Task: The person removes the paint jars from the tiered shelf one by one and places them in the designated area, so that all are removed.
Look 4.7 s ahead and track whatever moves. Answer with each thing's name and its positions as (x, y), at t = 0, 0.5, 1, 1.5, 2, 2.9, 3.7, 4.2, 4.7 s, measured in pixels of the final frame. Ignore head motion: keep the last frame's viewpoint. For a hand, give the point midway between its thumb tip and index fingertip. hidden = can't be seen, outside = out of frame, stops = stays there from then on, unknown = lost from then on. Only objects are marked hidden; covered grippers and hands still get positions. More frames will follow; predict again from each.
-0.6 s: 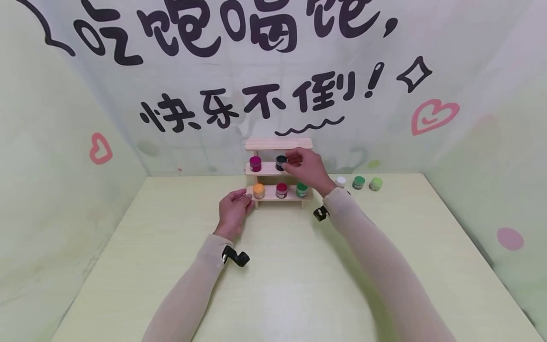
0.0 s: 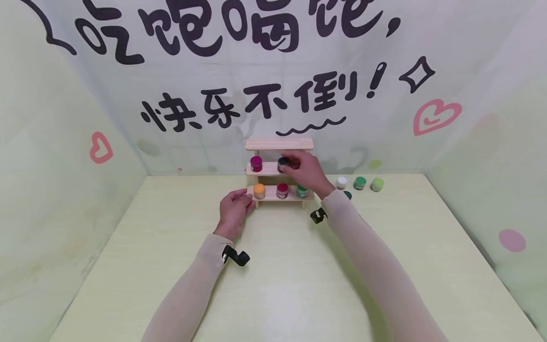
black paint jar: (283, 164) (293, 167) (312, 170) (335, 178) (352, 184) (368, 195) (364, 200) stops
right hand: (282, 161) (291, 163) (312, 166) (336, 176) (353, 182) (370, 193) (368, 199) (371, 195) (368, 187)

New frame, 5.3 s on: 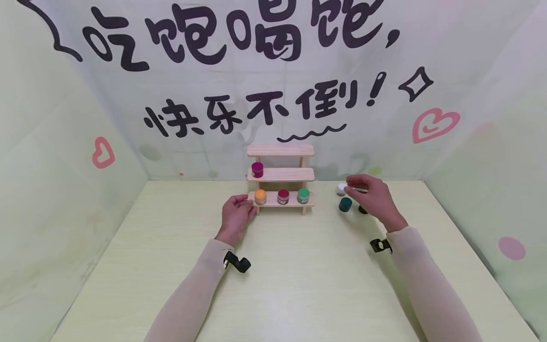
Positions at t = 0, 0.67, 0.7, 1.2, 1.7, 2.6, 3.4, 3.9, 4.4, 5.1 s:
magenta paint jar: (257, 169) (257, 169) (257, 169) (257, 169) (257, 169) (257, 169) (264, 169) (282, 175) (309, 178) (336, 187)
right hand: (348, 183) (324, 179) (323, 179) (305, 174) (278, 172) (256, 167) (262, 169) (281, 174) (309, 175) (338, 183)

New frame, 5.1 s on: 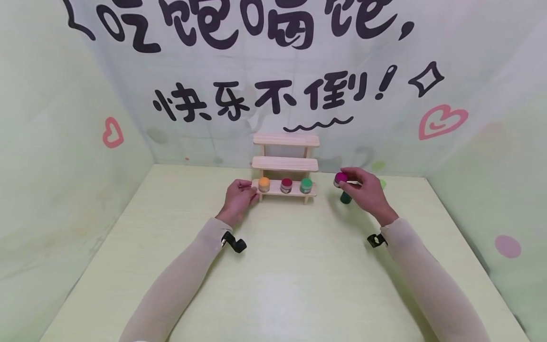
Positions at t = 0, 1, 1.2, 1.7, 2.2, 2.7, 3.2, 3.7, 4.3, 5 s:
magenta paint jar: (340, 180) (364, 187) (371, 188) (383, 191) (389, 198) stops
right hand: (343, 176) (367, 184) (373, 185) (386, 187) (391, 196) (392, 196) (392, 188) (376, 182) (347, 174) (318, 178)

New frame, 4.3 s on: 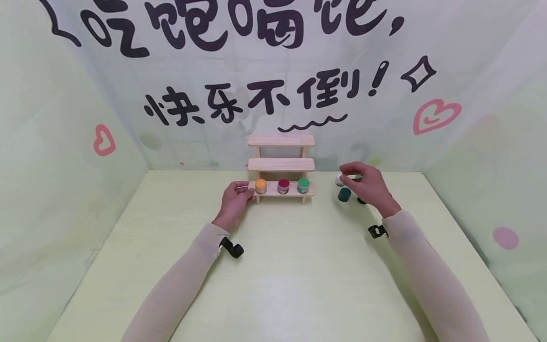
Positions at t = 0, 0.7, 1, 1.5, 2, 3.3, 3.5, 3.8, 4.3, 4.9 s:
green paint jar: (303, 185) (303, 185) (303, 185) (303, 186) (306, 187) (334, 199) (340, 201) (346, 204) (350, 208) (350, 214)
right hand: (343, 173) (314, 177) (308, 180) (303, 184) (306, 185) (336, 199) (342, 200) (347, 202) (351, 207) (352, 214)

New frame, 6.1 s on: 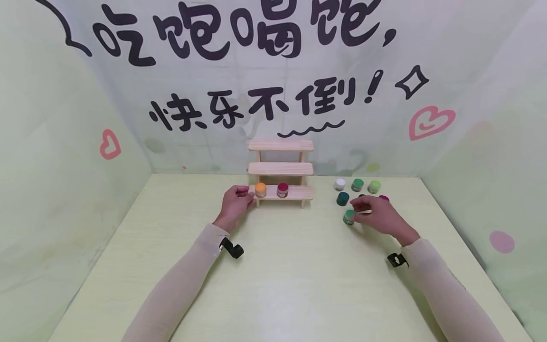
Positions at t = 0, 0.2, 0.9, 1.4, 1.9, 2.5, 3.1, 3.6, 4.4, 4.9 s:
red paint jar: (282, 190) (282, 190) (282, 190) (282, 190) (282, 190) (282, 190) (282, 189) (284, 189) (294, 194) (307, 197)
right hand: (352, 212) (354, 209) (343, 199) (333, 193) (316, 189) (296, 186) (286, 188) (283, 189) (293, 193) (305, 196)

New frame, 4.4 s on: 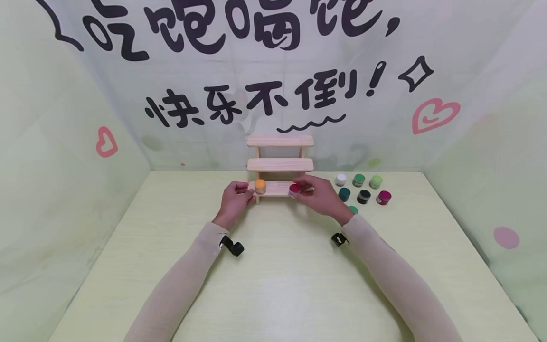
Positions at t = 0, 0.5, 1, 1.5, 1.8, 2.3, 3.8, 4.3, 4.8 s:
red paint jar: (294, 191) (307, 194) (323, 195) (337, 197) (347, 197) (361, 200) (371, 214) stops
right hand: (293, 190) (305, 193) (322, 195) (336, 196) (345, 198) (359, 200) (372, 209) (367, 195) (345, 188)

